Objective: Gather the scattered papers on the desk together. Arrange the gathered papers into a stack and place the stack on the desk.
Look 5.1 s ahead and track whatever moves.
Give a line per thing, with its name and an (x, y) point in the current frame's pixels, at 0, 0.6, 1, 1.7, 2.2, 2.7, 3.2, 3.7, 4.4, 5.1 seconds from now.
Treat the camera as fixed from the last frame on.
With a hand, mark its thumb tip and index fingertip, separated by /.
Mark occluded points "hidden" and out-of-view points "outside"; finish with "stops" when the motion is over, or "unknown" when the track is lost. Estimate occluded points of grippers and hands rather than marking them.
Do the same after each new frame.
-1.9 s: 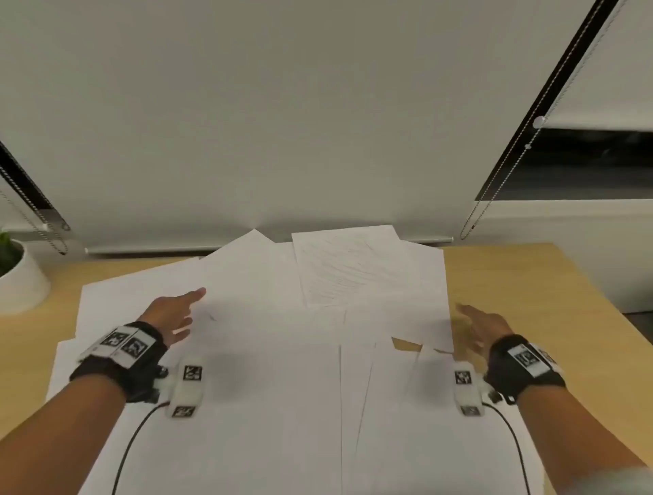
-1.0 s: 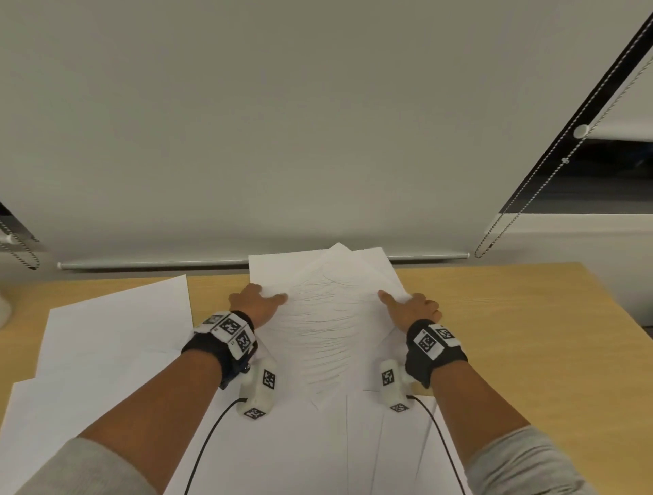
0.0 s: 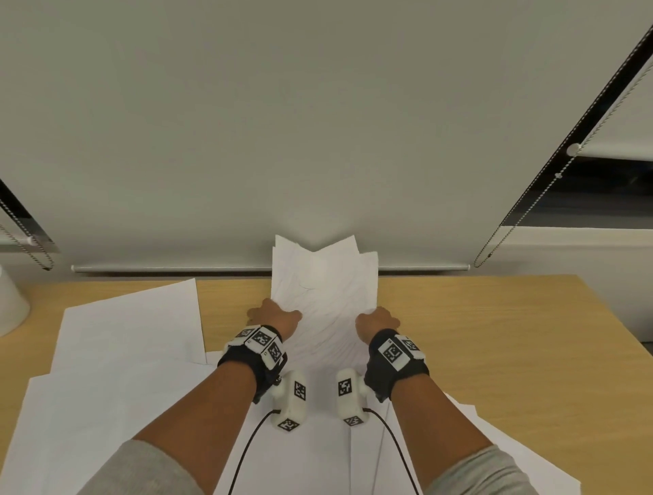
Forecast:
stack of white papers: (324, 311) (304, 187) (252, 402) (251, 475) (243, 484) outside outside outside outside outside
left hand: (298, 314)/(270, 309) (240, 224)/(216, 204) (196, 443)/(215, 394) (192, 477)/(171, 448) (202, 482)/(182, 462) (183, 462)/(196, 463) (152, 484)/(179, 484) outside/(120, 492) outside/(125, 492) outside
right hand: (361, 319)/(372, 317) (379, 240)/(380, 215) (482, 408)/(483, 381) outside outside (548, 441)/(518, 386) outside/(310, 484) outside outside outside

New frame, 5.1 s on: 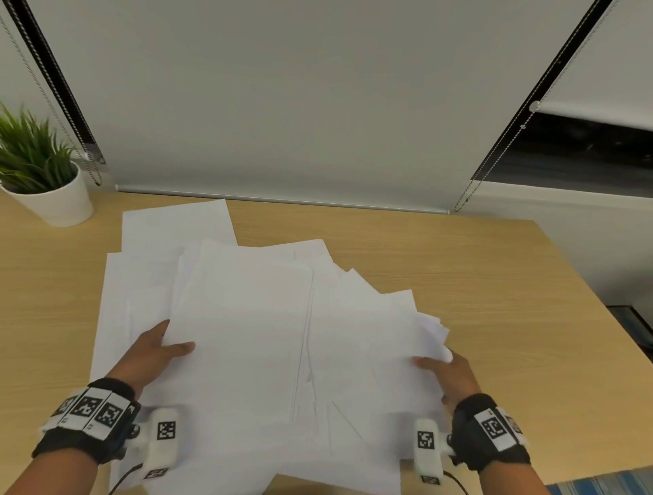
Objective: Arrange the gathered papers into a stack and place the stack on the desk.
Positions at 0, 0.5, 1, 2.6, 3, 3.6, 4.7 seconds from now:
stack of white papers: (270, 347) (250, 342) (249, 348) hidden hidden hidden (410, 343)
left hand: (194, 345)/(190, 328) (195, 348)/(193, 332) (162, 301)/(196, 322) unknown
right hand: (412, 361)/(419, 350) (500, 284)/(513, 265) (319, 353)/(328, 341) unknown

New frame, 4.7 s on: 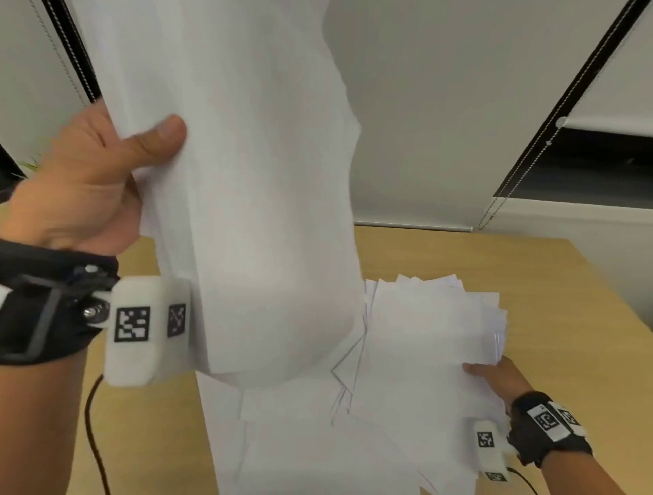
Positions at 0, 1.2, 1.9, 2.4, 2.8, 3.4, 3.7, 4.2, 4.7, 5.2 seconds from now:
stack of white papers: (428, 367) (436, 372) hidden hidden hidden (429, 372) (424, 374) (424, 416) (418, 381) (425, 378)
left hand: (173, 130)/(203, 105) (221, 279)/(177, 290) unknown
right hand: (463, 370)/(466, 361) (473, 384)/(479, 376) unknown

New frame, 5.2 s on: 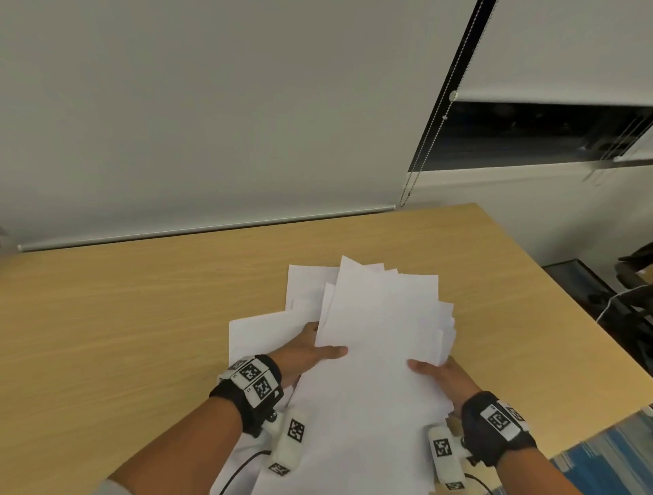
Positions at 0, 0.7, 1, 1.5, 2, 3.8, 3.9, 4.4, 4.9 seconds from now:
stack of white papers: (367, 373) (361, 393) (362, 380) (370, 376) (379, 371) (383, 358) (390, 377) (387, 384) (377, 388)
left hand: (350, 350)/(334, 328) (237, 426)/(210, 407) (269, 401)/(246, 390) (272, 379)/(255, 372) (294, 373)/(280, 366) (330, 266)/(330, 249) (345, 322)/(340, 308) (346, 335)/(316, 313) (300, 324)/(301, 326)
right hand: (406, 365)/(407, 348) (416, 352)/(420, 344) (412, 357)/(415, 347) (414, 364)/(416, 350) (414, 359)/(416, 350) (438, 363)/(438, 364) (440, 364)/(438, 372) (441, 342)/(434, 354) (460, 336)/(432, 341)

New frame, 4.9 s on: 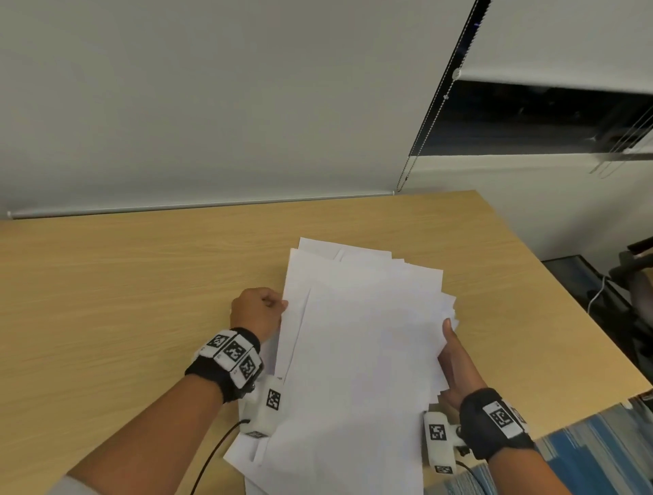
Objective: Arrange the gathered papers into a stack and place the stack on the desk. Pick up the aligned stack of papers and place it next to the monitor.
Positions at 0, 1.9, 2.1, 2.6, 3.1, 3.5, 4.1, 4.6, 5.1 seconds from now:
stack of white papers: (357, 367) (318, 399) (330, 359) (324, 363) (293, 337) (230, 248) (189, 240) (130, 204) (184, 265)
left hand: (284, 302)/(284, 303) (194, 171)/(203, 163) (244, 268)/(249, 266) (272, 302)/(240, 294) (240, 327)/(258, 315) (176, 249)/(171, 220) (119, 280)/(90, 260) (43, 277)/(27, 231) (91, 321)/(76, 280)
right hand: (444, 319)/(416, 324) (388, 350)/(382, 336) (377, 354)/(380, 337) (378, 327)/(373, 328) (347, 353)/(343, 327) (306, 264)/(307, 240) (268, 283)/(265, 281) (242, 254)/(243, 245) (257, 295)/(283, 253)

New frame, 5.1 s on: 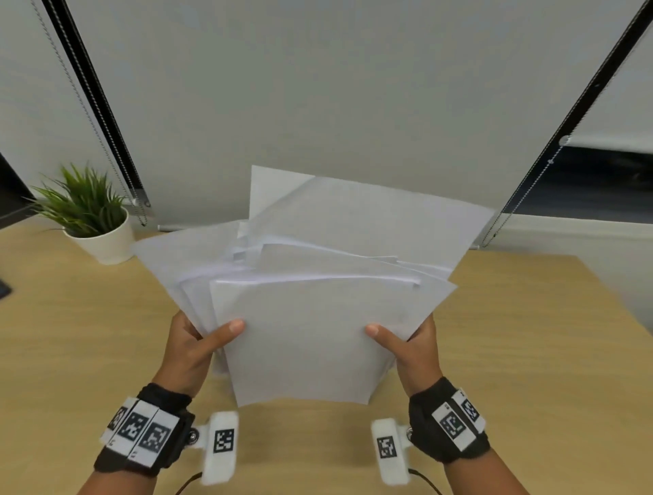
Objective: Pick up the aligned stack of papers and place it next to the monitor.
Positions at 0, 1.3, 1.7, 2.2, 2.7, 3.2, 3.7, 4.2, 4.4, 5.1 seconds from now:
stack of white papers: (311, 291) (295, 263) (304, 226) (301, 287) (295, 276) (290, 290) (294, 289) (294, 303) (299, 306) (292, 301)
left hand: (238, 325)/(240, 290) (268, 301)/(260, 282) (256, 283)/(249, 263) (204, 306)/(246, 295) (198, 291)/(250, 291) (148, 272)/(201, 232) (232, 317)/(249, 301) (251, 341)/(237, 304) (250, 357)/(242, 325) (228, 310)/(217, 273)
right hand: (366, 329)/(389, 294) (340, 312)/(346, 307) (349, 294)/(371, 268) (346, 336)/(353, 307) (336, 324)/(346, 300) (344, 312)/(355, 274) (320, 335)/(333, 309) (327, 340)/(348, 304) (331, 355)/(342, 328) (342, 299)/(357, 260)

